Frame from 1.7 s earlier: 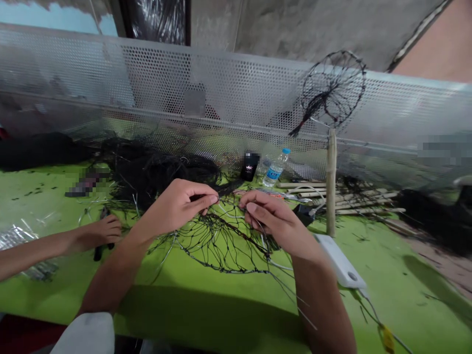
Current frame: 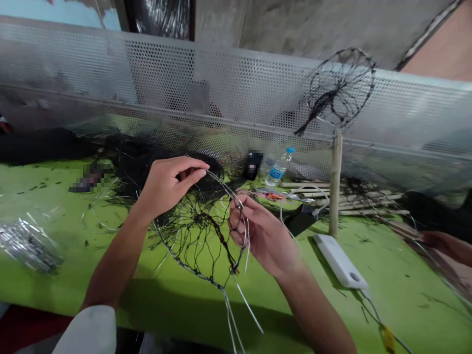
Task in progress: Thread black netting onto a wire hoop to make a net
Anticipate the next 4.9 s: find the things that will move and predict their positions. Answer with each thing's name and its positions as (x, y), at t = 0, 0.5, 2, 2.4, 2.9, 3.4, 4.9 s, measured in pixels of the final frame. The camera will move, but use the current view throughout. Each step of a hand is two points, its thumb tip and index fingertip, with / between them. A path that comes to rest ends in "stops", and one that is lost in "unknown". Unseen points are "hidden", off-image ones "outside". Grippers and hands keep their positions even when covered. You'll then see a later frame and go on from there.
wire hoop with black netting: (201, 234) (209, 250) (216, 222) (216, 228) (216, 229) (209, 251) (204, 264)
left hand: (204, 171)/(207, 168) (227, 207)/(225, 205) (214, 190)/(217, 195) (222, 193)/(223, 194) (222, 201)/(225, 201) (218, 208)/(223, 212) (223, 219)/(215, 234)
right hand: (239, 205)/(235, 206) (229, 222)/(224, 223) (250, 199)/(249, 197) (251, 200)/(245, 198) (249, 203)/(247, 208) (244, 215)/(244, 223) (240, 221)/(233, 226)

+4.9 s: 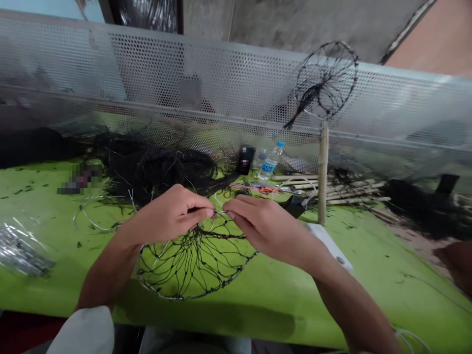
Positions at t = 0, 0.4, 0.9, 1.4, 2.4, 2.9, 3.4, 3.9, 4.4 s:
wire hoop with black netting: (198, 256) (210, 220) (210, 252) (210, 252) (222, 245) (224, 236) (220, 238) (211, 245) (201, 263)
left hand: (215, 212)/(208, 227) (211, 199)/(211, 201) (217, 229)/(204, 237) (217, 213)/(212, 222) (227, 221)/(216, 233) (224, 219)/(215, 227) (222, 220)/(211, 231) (223, 211)/(215, 220) (218, 223)/(215, 230)
right hand: (231, 213)/(225, 218) (224, 202)/(225, 211) (233, 251)/(245, 257) (243, 236)/(238, 245) (248, 252)/(265, 252) (241, 228)/(257, 245) (238, 242)/(265, 242) (242, 227)/(239, 245) (224, 234)/(229, 245)

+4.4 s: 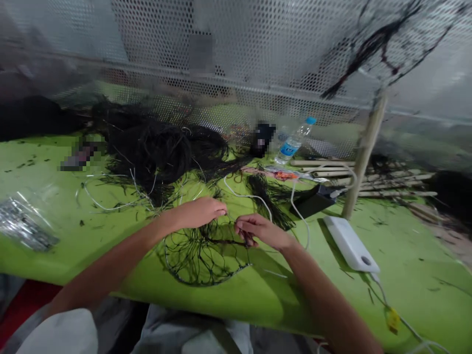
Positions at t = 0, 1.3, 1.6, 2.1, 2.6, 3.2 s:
wire hoop with black netting: (206, 252) (203, 271) (204, 271) (206, 271) (212, 266) (207, 272)
left hand: (226, 210)/(222, 218) (224, 245)/(222, 227) (222, 243)/(219, 227) (224, 249)/(220, 227) (206, 205)/(201, 207) (213, 218)/(212, 222)
right hand: (233, 224)/(238, 235) (245, 230)/(243, 240) (242, 228)/(243, 240) (238, 228)/(240, 237) (237, 227)/(242, 234) (234, 231)/(239, 239)

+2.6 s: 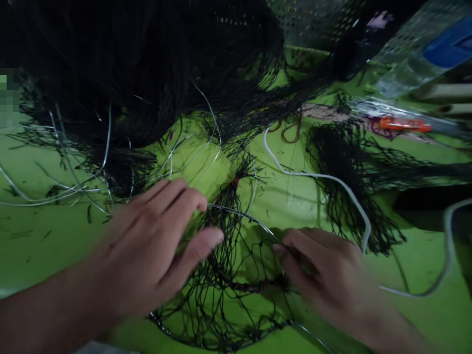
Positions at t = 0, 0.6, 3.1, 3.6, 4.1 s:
wire hoop with black netting: (225, 277) outside (253, 310) outside outside
left hand: (216, 223)/(205, 208) (233, 256)/(230, 253) unknown
right hand: (279, 245)/(291, 263) (285, 290)/(293, 301) (297, 231)/(295, 226) (290, 279)/(305, 291) (302, 194)/(281, 189)

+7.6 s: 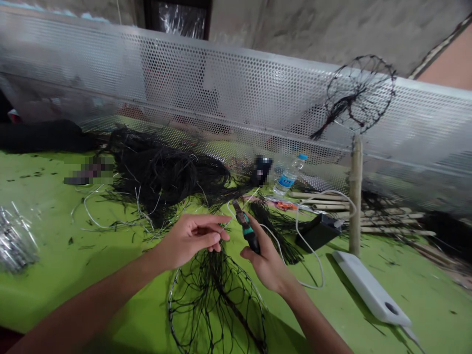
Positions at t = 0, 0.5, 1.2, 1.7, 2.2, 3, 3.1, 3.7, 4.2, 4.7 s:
wire hoop with black netting: (216, 303) (216, 303) (216, 303) (216, 303) (216, 303) (216, 303) (216, 303) (215, 303) (224, 270) (214, 282)
green and black pliers: (247, 228) (242, 233) (240, 226) (240, 232) (80, 233) (92, 231) stops
short piece of thin wire: (226, 230) (229, 227) (211, 210) (207, 197) (214, 203) (222, 229) hidden hidden hidden hidden
left hand: (221, 238)/(231, 221) (222, 236)/(230, 226) (218, 228)/(219, 227) (205, 206)/(204, 205) (210, 213)/(209, 209) (215, 230)/(219, 236) (212, 226)/(219, 228) (214, 248)/(213, 248) (209, 223)/(212, 226) (219, 241)/(219, 242)
right hand: (242, 248)/(239, 212) (243, 249)/(237, 238) (242, 244)/(229, 219) (243, 244)/(238, 235) (72, 218)/(62, 228) (229, 226)/(224, 229) (237, 221)/(233, 225) (234, 257)/(237, 267) (249, 247)/(250, 259) (250, 245)/(252, 255)

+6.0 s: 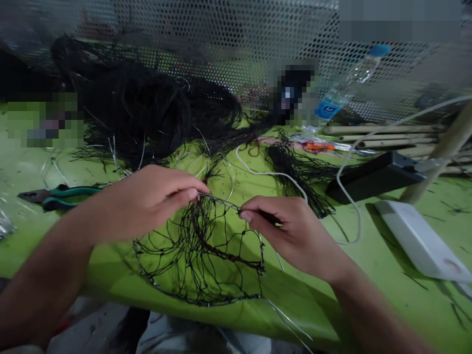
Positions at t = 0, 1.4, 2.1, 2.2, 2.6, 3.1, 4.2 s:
wire hoop with black netting: (201, 248) (204, 261) (202, 258) (201, 258) (199, 270) (202, 272) (198, 271)
left hand: (201, 193)/(211, 194) (213, 206)/(223, 211) (207, 202)/(224, 206) (206, 202)/(223, 206) (210, 214)/(226, 219) (212, 216)/(226, 220) (217, 213)/(218, 220)
right hand: (242, 211)/(243, 224) (239, 217)/(242, 232) (271, 180)/(265, 189) (282, 180)/(275, 185) (274, 215)/(278, 225) (263, 219)/(265, 223) (238, 222)/(237, 225)

